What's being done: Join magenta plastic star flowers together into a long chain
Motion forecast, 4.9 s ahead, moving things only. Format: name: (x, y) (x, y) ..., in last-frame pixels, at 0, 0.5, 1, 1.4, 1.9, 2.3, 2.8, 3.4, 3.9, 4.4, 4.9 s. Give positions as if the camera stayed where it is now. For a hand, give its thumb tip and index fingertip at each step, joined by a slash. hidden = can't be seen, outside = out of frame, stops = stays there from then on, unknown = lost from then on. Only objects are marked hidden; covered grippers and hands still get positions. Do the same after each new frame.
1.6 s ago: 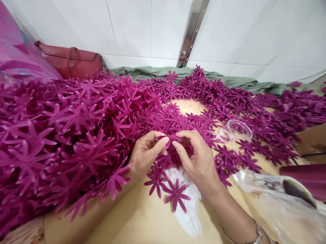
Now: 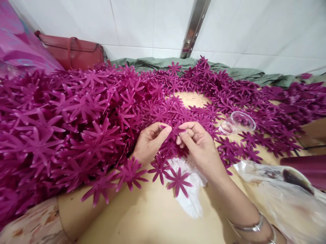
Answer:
magenta plastic star flower: (175, 130) (171, 129) (177, 133) (176, 132) (177, 135) (176, 135) (176, 135) (175, 135) (172, 126) (166, 121) (167, 121)
left hand: (175, 127)/(171, 132) (174, 127)/(169, 126) (181, 133)/(176, 131) (178, 129)/(172, 132) (181, 134)/(175, 133) (178, 135)/(175, 133) (178, 134)/(175, 133) (176, 133)/(174, 136) (165, 125)/(161, 126) (161, 121)/(155, 125) (162, 121)/(156, 125)
right hand: (179, 130)/(179, 129) (176, 134)/(174, 132) (181, 133)/(179, 136) (181, 134)/(180, 136) (180, 134)/(179, 137) (179, 135)/(178, 140) (179, 135)/(178, 137) (179, 135)/(177, 139) (199, 123)/(196, 133) (207, 116)/(201, 119) (194, 123)/(200, 121)

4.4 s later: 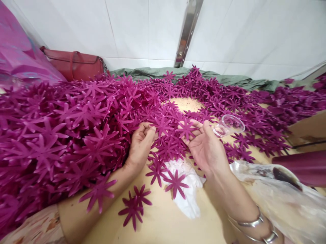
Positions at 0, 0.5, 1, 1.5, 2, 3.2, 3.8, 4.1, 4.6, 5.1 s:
magenta plastic star flower: (162, 125) (163, 126) (164, 127) (173, 129) (169, 127) hidden hidden hidden hidden hidden
left hand: (157, 126)/(152, 129) (158, 126)/(153, 130) (160, 127)/(154, 122) (168, 133)/(169, 130) (163, 129)/(159, 130) (154, 128)/(156, 118) (172, 137)/(165, 125) (172, 136)/(170, 133) stops
right hand: (198, 120)/(194, 123) (188, 126)/(193, 125) (186, 127)/(194, 127) (180, 129)/(185, 131) (189, 125)/(186, 128) (191, 128)/(188, 123) (175, 135)/(174, 134) (177, 136)/(175, 138) (176, 137)/(174, 139) (173, 139)/(171, 135)

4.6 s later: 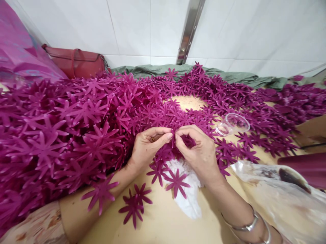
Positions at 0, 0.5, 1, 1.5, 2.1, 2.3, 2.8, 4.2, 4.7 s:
magenta plastic star flower: (174, 134) (172, 134) (173, 135) (173, 134) (173, 134) (174, 134) (174, 135) (158, 125) (162, 127)
left hand: (174, 135)/(171, 132) (175, 136)/(172, 133) (173, 134)/(172, 132) (174, 135)/(173, 132) (174, 134)/(173, 133) (174, 135)/(173, 133) (174, 136)/(173, 133) (154, 124)/(151, 123) (154, 121)/(162, 122)
right hand: (178, 136)/(175, 138) (175, 137)/(173, 134) (176, 137)/(173, 134) (177, 137)/(174, 136) (176, 137)/(174, 136) (176, 137)/(174, 138) (177, 137)/(175, 139) (187, 130)/(194, 118) (186, 127)/(192, 125)

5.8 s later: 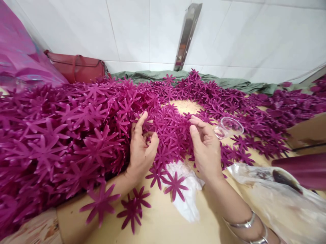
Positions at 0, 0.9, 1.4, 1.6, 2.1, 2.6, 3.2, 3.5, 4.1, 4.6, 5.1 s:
dark magenta star flower: (130, 213) (130, 213) (130, 213) (130, 213) (130, 213) (130, 213) (178, 234) (163, 136) (166, 128) (171, 128) (171, 129)
magenta plastic star flower: hidden hidden (170, 137) (164, 132) (163, 131) (163, 133) hidden hidden hidden hidden hidden
left hand: (156, 131)/(148, 112) (173, 145)/(183, 144) (167, 137)/(175, 132) (165, 135)/(161, 118) (161, 136)/(160, 118) (164, 137)/(162, 120) (185, 237)/outside (162, 140)/(168, 130) (167, 133)/(163, 120) (171, 136)/(165, 128) (173, 135)/(169, 134)
right hand: (193, 126)/(191, 120) (227, 117)/(228, 122) (221, 114)/(223, 131) (233, 102)/(217, 113) (183, 129)/(171, 127) (191, 125)/(180, 122) (211, 118)/(197, 119) (208, 118)/(195, 121) (169, 135)/(169, 129) (173, 133)/(177, 123) (175, 131)/(178, 124)

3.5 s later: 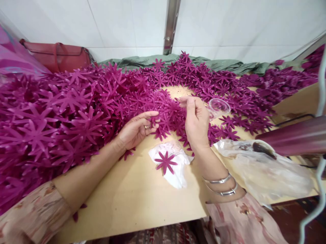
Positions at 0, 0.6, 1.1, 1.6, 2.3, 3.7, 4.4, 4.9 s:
dark magenta star flower: (154, 122) (157, 114) (161, 114) (161, 114) (163, 112) (160, 115) (160, 115) (162, 118)
left hand: (152, 124)/(157, 114) (156, 117)/(152, 105) (160, 119)/(155, 113) (160, 118)/(158, 117) (158, 114)/(152, 119) (157, 115)/(156, 119) (158, 116)/(156, 120) (161, 119)/(158, 120)
right hand: (191, 97)/(180, 102) (158, 119)/(158, 113) (161, 116)/(165, 107) (163, 114)/(165, 108) (170, 109)/(170, 112) (177, 107)/(177, 99) (164, 111)/(162, 111) (160, 115)/(163, 119)

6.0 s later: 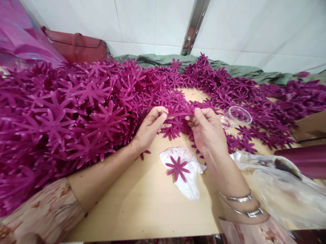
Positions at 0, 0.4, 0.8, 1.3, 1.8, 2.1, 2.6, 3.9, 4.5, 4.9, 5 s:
magenta star flower: (178, 168) (178, 168) (178, 168) (178, 168) (178, 168) (178, 168) (178, 168) (178, 158) hidden hidden hidden
dark magenta star flower: (176, 115) (172, 116) (173, 116) (178, 119) (177, 120) (168, 112) (166, 109) hidden hidden hidden hidden
magenta plastic star flower: (190, 113) (197, 108) hidden hidden hidden hidden hidden hidden hidden hidden hidden
left hand: (169, 114)/(167, 114) (169, 113)/(166, 114) (174, 117)/(169, 112) (177, 125)/(173, 116) (175, 121)/(172, 120) (167, 112)/(162, 112) (165, 108)/(161, 102) (191, 174)/(186, 168) (176, 121)/(173, 105) (176, 124)/(181, 120) (176, 126)/(182, 122)
right hand: (196, 107)/(199, 117) (203, 106)/(201, 104) (176, 117)/(176, 114) (177, 117)/(182, 123) (180, 117)/(184, 123) (199, 105)/(200, 113) (191, 110)/(197, 111) (201, 108)/(197, 107) (203, 124)/(205, 123) (204, 148)/(199, 139) (206, 146)/(199, 140)

